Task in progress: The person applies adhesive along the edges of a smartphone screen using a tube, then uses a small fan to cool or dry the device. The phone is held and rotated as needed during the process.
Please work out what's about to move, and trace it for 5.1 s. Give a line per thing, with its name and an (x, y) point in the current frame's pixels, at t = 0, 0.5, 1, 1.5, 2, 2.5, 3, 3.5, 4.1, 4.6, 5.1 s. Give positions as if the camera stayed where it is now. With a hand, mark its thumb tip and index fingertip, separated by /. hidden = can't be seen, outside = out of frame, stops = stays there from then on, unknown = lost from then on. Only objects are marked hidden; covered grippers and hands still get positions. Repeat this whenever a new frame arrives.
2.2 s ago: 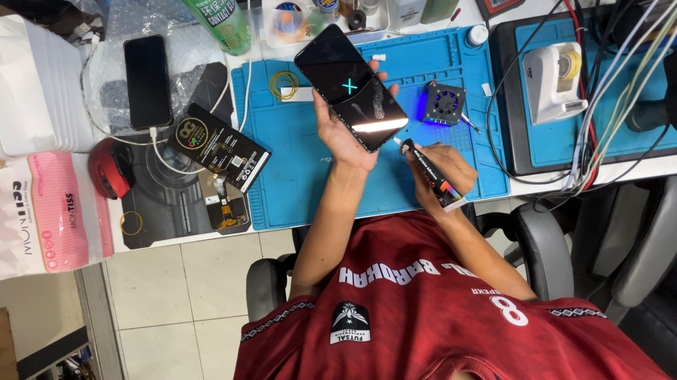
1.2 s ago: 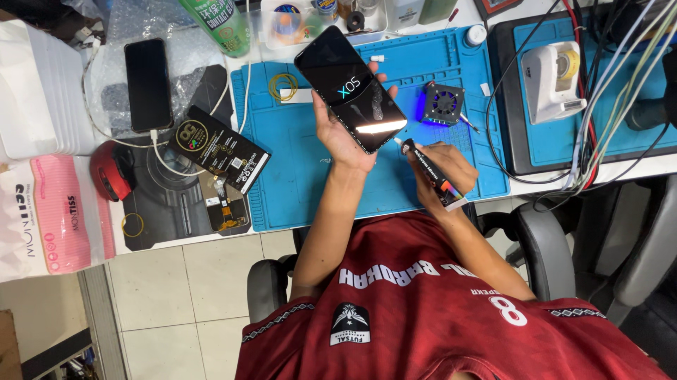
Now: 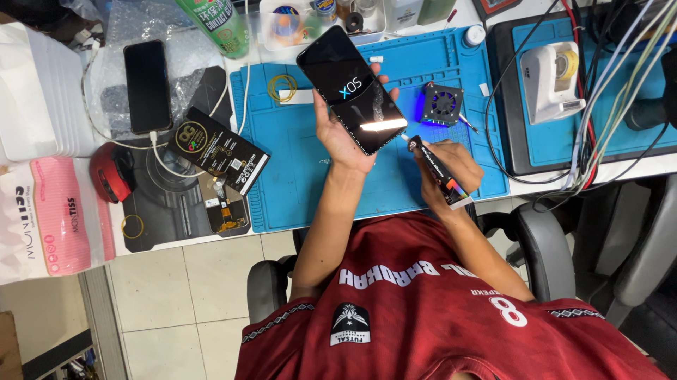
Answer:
black smartphone with XOS boot screen: (351, 90) (352, 91) (353, 91) (357, 91) (380, 98) (380, 97) (383, 97) stops
black adhesive tube: (438, 172) (435, 174) (442, 171) (477, 152) (477, 119) (467, 133) stops
left hand: (314, 90)/(360, 63) (315, 90)/(359, 64) (315, 91)/(361, 65) (319, 86)/(366, 62) (348, 78)/(399, 78) (350, 78)/(395, 75) (351, 78)/(395, 76) (351, 78)/(396, 77) (353, 79)/(398, 77) (353, 79)/(400, 79) (354, 80)/(402, 81)
right hand: (416, 148)/(425, 141) (415, 149)/(423, 143) (419, 146)/(428, 141) (437, 133)/(443, 138) (433, 142)/(437, 126) (424, 158)/(427, 140) (425, 157)/(426, 140) (427, 156)/(430, 139) stops

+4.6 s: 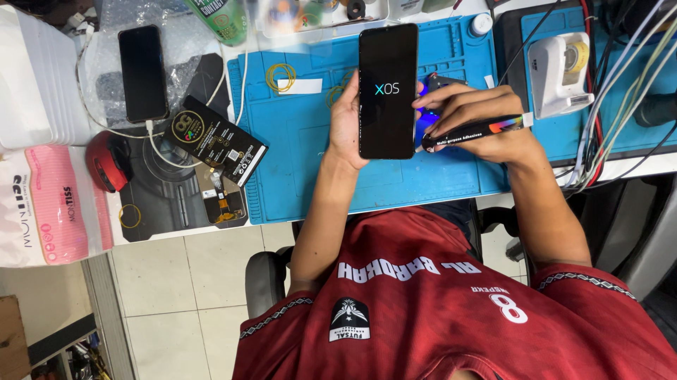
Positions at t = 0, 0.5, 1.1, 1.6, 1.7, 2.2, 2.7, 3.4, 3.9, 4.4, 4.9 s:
black smartphone with XOS boot screen: (387, 91) (389, 91) (388, 92) (392, 94) (392, 95) (393, 96) (397, 98) stops
black adhesive tube: (476, 131) (475, 129) (478, 128) (481, 124) (483, 123) (482, 124) (485, 119) (487, 122) stops
left hand: (356, 69)/(405, 70) (356, 70)/(407, 72) (358, 72)/(402, 74) (360, 72)/(408, 77) (360, 72)/(409, 75) (361, 73)/(410, 73) (363, 73)/(414, 77) stops
right hand: (433, 151)/(436, 135) (433, 147)/(436, 129) (432, 137)/(436, 126) (432, 133)/(439, 121) (433, 131)/(439, 120) (436, 137)/(441, 123) (437, 130)/(444, 116) (438, 127)/(444, 116) (439, 124)/(448, 115) stops

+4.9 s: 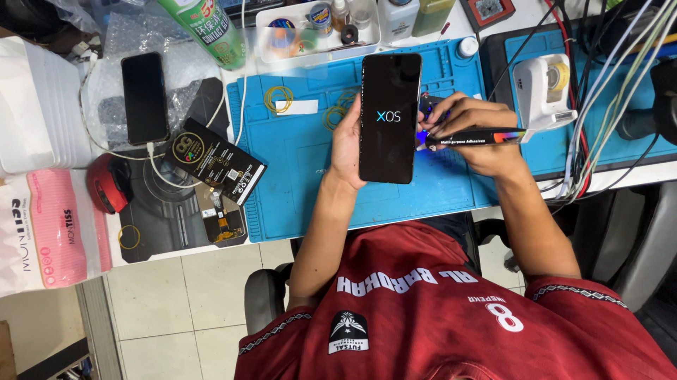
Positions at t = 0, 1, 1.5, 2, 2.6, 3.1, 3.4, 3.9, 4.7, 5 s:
black smartphone with XOS boot screen: (388, 118) (393, 121) (394, 122) (396, 124) (397, 126) (399, 127) (399, 127) (401, 129) stops
black adhesive tube: (477, 137) (481, 130) (482, 128) (485, 129) (491, 130) (496, 124) (496, 124) (496, 125) (498, 125) (500, 122)
left hand: (358, 94)/(406, 94) (361, 96)/(411, 99) (364, 98)/(411, 99) (365, 98)/(410, 99) (366, 98)/(417, 107) (368, 100)/(419, 111) (369, 101)/(416, 109) stops
right hand: (429, 141)/(439, 133) (436, 132)/(446, 125) (439, 128)/(448, 123) (439, 128)/(451, 121) (445, 123)/(451, 120) (448, 122)/(454, 116) (448, 121)/(454, 117) (455, 121)/(455, 115) stops

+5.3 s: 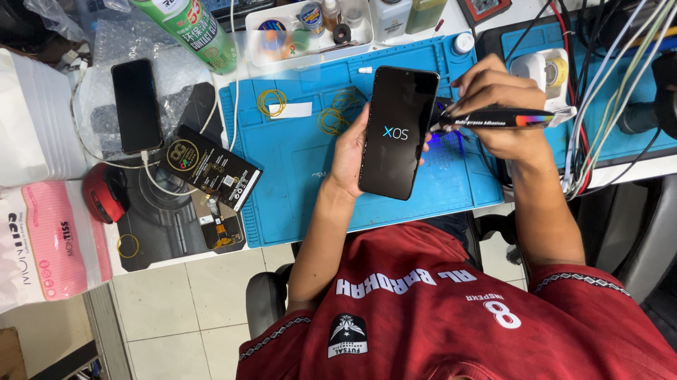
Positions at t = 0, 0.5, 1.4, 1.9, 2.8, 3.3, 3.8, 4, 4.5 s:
black adhesive tube: (498, 119) (501, 113) (504, 112) (503, 115) (513, 104) (513, 106) (520, 101) (525, 98) (528, 97)
left hand: (366, 104)/(411, 111) (367, 106)/(416, 114) (367, 106)/(416, 116) (369, 109)/(417, 117) (371, 108)/(419, 120) stops
right hand: (453, 118)/(456, 108) (457, 114)/(456, 106) (453, 112)/(457, 105) (451, 113)/(459, 106) (461, 103)/(468, 94) (462, 103)/(468, 95) (465, 97)/(473, 90) (467, 94)/(476, 87) (468, 95)/(478, 86)

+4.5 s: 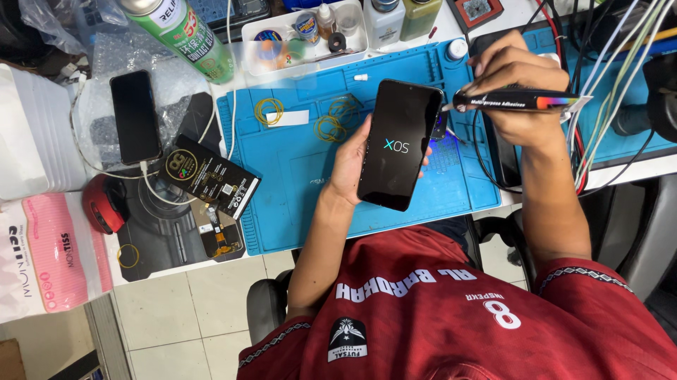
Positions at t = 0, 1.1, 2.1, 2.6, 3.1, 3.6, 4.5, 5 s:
black adhesive tube: (518, 101) (523, 101) (527, 99) (567, 55) (542, 68) (543, 68) (532, 79) (530, 82)
right hand: (461, 100)/(470, 91) (463, 93)/(475, 86) (472, 85)/(482, 84) (505, 58)/(512, 46) (480, 71)/(487, 52) (485, 75)/(488, 59) (475, 84)/(481, 78) (471, 84)/(476, 82)

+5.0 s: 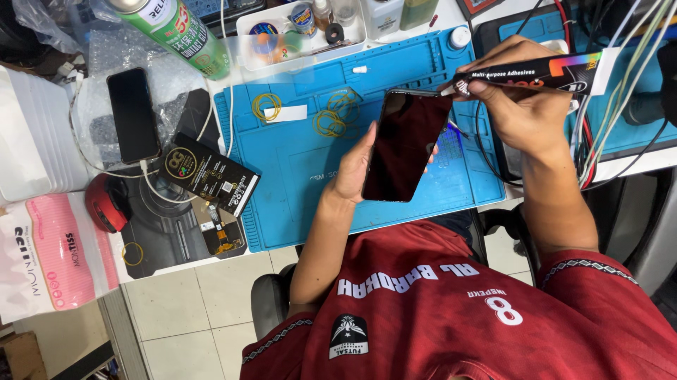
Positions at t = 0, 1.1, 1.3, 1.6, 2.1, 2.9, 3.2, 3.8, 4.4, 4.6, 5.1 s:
black adhesive tube: (532, 74) (537, 73) (539, 73) (538, 73) (539, 73) (548, 71) (548, 72) (549, 75) (548, 74) (549, 74) (555, 66)
right hand: (470, 78)/(475, 75) (471, 79)/(481, 77) (475, 79)/(481, 74) (474, 80)/(479, 77) (476, 80)/(480, 76) (488, 78)/(491, 77) (489, 79)/(491, 78) (488, 84)/(494, 83) (489, 82)/(496, 79) (488, 81)/(494, 79) (497, 74)/(505, 65)

